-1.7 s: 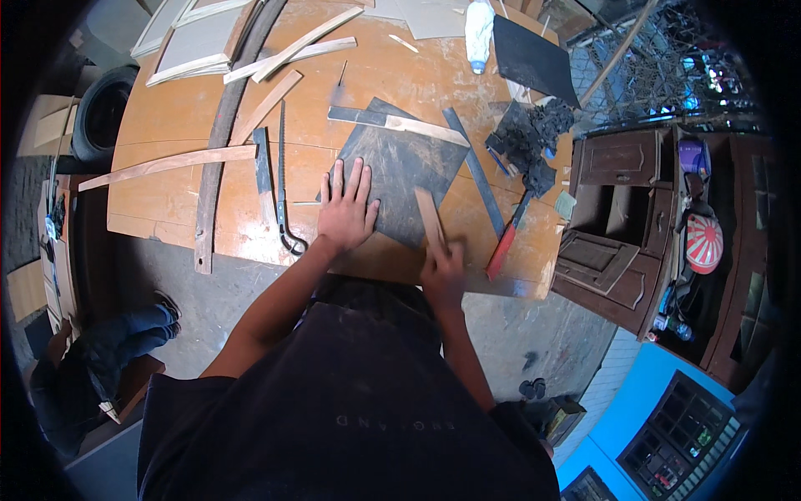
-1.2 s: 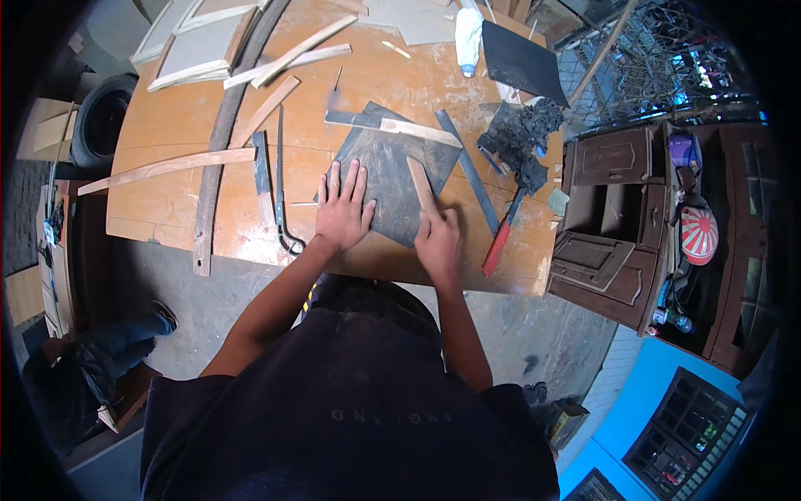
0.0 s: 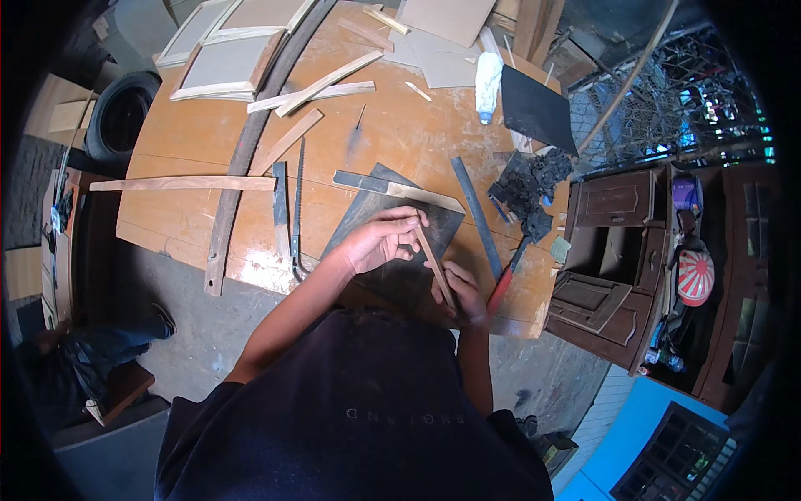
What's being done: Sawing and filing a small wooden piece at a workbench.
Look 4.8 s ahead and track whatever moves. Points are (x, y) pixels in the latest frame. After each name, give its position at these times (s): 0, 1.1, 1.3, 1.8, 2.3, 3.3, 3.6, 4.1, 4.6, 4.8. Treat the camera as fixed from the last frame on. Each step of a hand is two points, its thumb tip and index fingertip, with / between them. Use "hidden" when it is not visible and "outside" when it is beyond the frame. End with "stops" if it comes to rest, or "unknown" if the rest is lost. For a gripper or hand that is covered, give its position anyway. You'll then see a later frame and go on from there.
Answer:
small flat wooden strip: (434, 266) (438, 244) (436, 249) (429, 245) (422, 258) (425, 257) (414, 262) (426, 265) stops
right hand: (449, 270)/(426, 264) (436, 262)/(436, 244) (435, 263)/(436, 241) (426, 251)/(428, 228) (424, 264)/(420, 243) (425, 263)/(422, 247) (417, 267)/(415, 257) (431, 265)/(419, 240) (426, 267)/(422, 238) (430, 278)/(428, 244)

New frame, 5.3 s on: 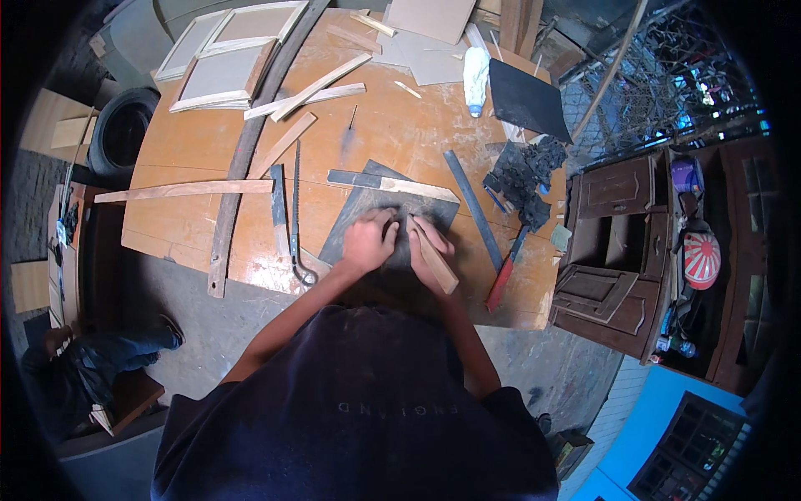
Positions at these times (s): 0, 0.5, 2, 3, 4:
small flat wooden strip: (434, 261) (420, 268) (422, 284) (415, 328) (422, 315)
right hand: (411, 234)/(414, 220) (406, 236)/(408, 226) (413, 242)/(414, 231) (403, 280)/(405, 270) (405, 275)/(405, 264)

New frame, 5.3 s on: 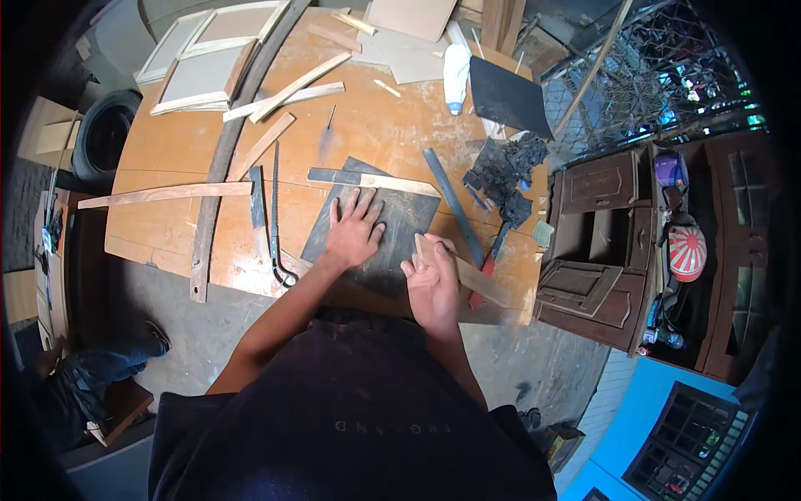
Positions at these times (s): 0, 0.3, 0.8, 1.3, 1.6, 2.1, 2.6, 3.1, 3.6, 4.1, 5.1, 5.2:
small flat wooden strip: (461, 271) (455, 261) (448, 255) (412, 282) (404, 278) (411, 251) (402, 264) (418, 305) (409, 251) (415, 288) (407, 254) (407, 246)
left hand: (382, 225)/(381, 197) (413, 253)/(418, 231) (390, 225)/(398, 229) (370, 244)/(369, 217) (374, 247)/(376, 215) (374, 251)/(376, 218) unknown
right hand: (438, 246)/(428, 238) (431, 234)/(418, 228) (419, 231)/(411, 232) (393, 252)/(395, 242) (393, 244)/(394, 235) (397, 222)/(398, 217) (389, 231)/(389, 223) (398, 268)/(398, 262) (392, 221)/(394, 219) (398, 252)/(398, 245) (391, 221)/(391, 212) (389, 215)/(389, 206)

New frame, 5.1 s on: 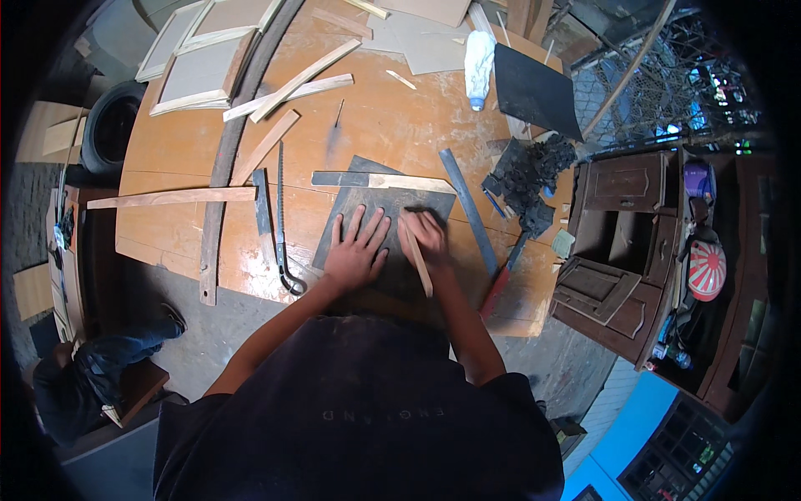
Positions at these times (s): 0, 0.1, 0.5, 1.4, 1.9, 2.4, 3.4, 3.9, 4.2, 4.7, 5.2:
small flat wooden strip: (418, 259) (418, 252) (431, 313) (436, 311) (423, 257) (426, 281) (417, 249) (431, 311) (415, 258) (437, 315) (421, 248)
right hand: (403, 224)/(402, 216) (401, 218)/(401, 209) (413, 275)/(414, 266) (420, 270)/(420, 261) (404, 227)/(406, 222) (407, 241)/(409, 236) (398, 219)/(398, 212) (411, 274)/(411, 261) (396, 225)/(396, 217) (416, 279)/(414, 266) (399, 215)/(401, 210)

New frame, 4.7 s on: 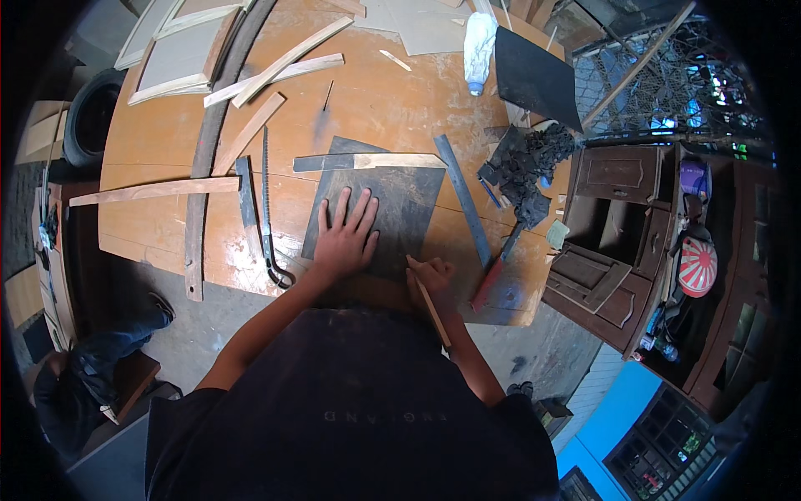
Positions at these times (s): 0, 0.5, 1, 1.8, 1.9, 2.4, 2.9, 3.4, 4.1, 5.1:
small flat wooden strip: (431, 307) (415, 239) (422, 276) (421, 281) (415, 250) (428, 303) (412, 242) (419, 283) (421, 300) (406, 235)
right hand: (409, 269)/(408, 257) (394, 204)/(395, 199) (401, 235)/(399, 224) (400, 241)/(401, 231) (393, 215)/(395, 207) (406, 264)/(407, 252) (390, 209)/(394, 204) (397, 241)/(400, 234) (401, 259)/(403, 249) (388, 204)/(391, 200)

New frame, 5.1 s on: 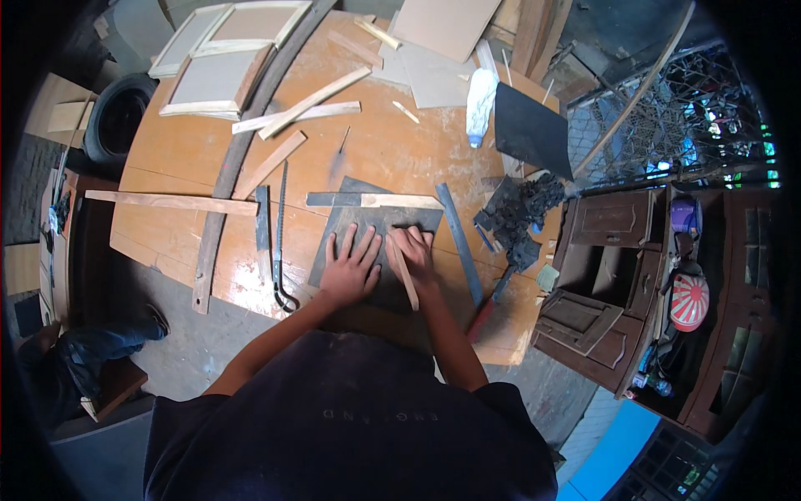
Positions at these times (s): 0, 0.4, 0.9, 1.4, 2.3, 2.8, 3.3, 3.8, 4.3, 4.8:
small flat wooden strip: (403, 272) (467, 265) (462, 282) (465, 283) (369, 259) (337, 269) (290, 269) (271, 223) (279, 232) (298, 281)
long flat metal file: (461, 243) (461, 243) (461, 243) (461, 243) (461, 243) (457, 232) (447, 262) (391, 296) (331, 338) (308, 340)
thin saw with hooked metal handle: (278, 242) (278, 242) (278, 242) (278, 242) (278, 242) (278, 242) (278, 242) (279, 202) (282, 196) (279, 203)
left hand: (376, 269)/(377, 237) (377, 262)/(375, 233) (417, 272)/(421, 253) (391, 255)/(390, 262) (394, 264)/(389, 227) (350, 262)/(351, 245) (308, 279)/(288, 260) (274, 238)/(269, 211) (281, 246)/(280, 220) (295, 289)/(299, 270)
right hand: (388, 242)/(391, 238) (442, 237)/(433, 232) (446, 256)/(426, 255) (436, 263)/(424, 271) (432, 279)/(448, 264) (463, 267)/(471, 262) (447, 295)/(447, 299) (395, 327)/(395, 332) (347, 346)/(341, 352) (328, 345)/(322, 353)

